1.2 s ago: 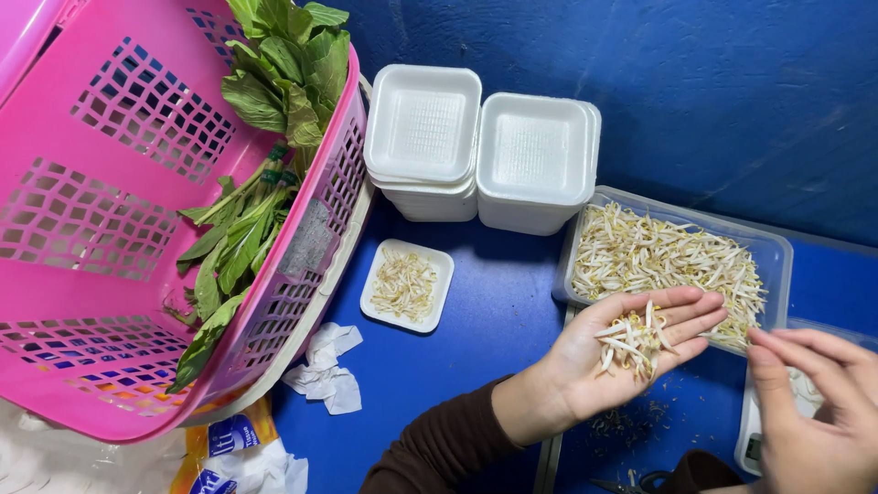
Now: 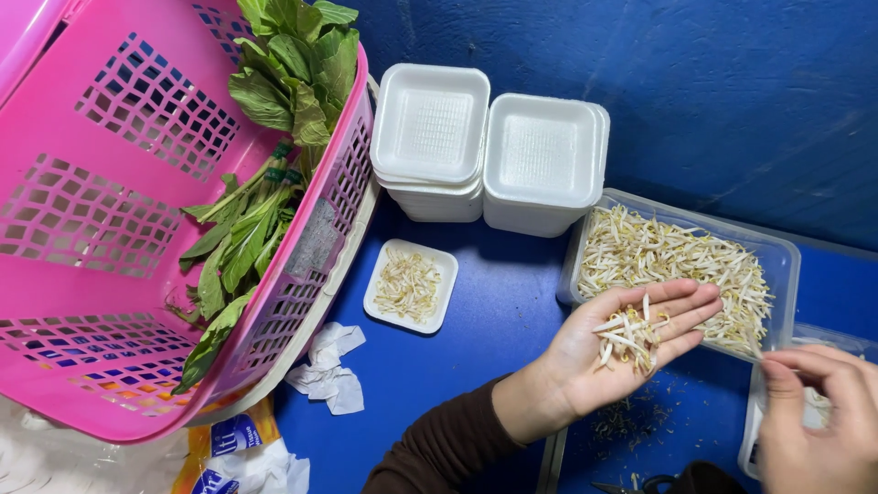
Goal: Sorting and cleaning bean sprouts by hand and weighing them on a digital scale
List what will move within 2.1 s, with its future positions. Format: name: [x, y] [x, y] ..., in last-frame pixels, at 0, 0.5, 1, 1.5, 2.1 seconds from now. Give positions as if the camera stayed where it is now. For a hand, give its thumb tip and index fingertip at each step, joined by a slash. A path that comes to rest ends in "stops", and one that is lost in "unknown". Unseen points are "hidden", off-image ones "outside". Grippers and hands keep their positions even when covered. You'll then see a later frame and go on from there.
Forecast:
handful of bean sprouts: [628, 338] [621, 331] [615, 323] [631, 337] [640, 347]
single bean sprout: hidden hidden [630, 344] [718, 332] hidden
left hand: [652, 295]/[694, 286] [645, 288]/[683, 276] [625, 273]/[658, 266] [650, 291]/[686, 291] [667, 305]/[724, 305]
right hand: [778, 356]/[779, 359] [725, 360]/[735, 356] [645, 347]/[646, 350] [749, 334]/[747, 338] [732, 321]/[734, 320]

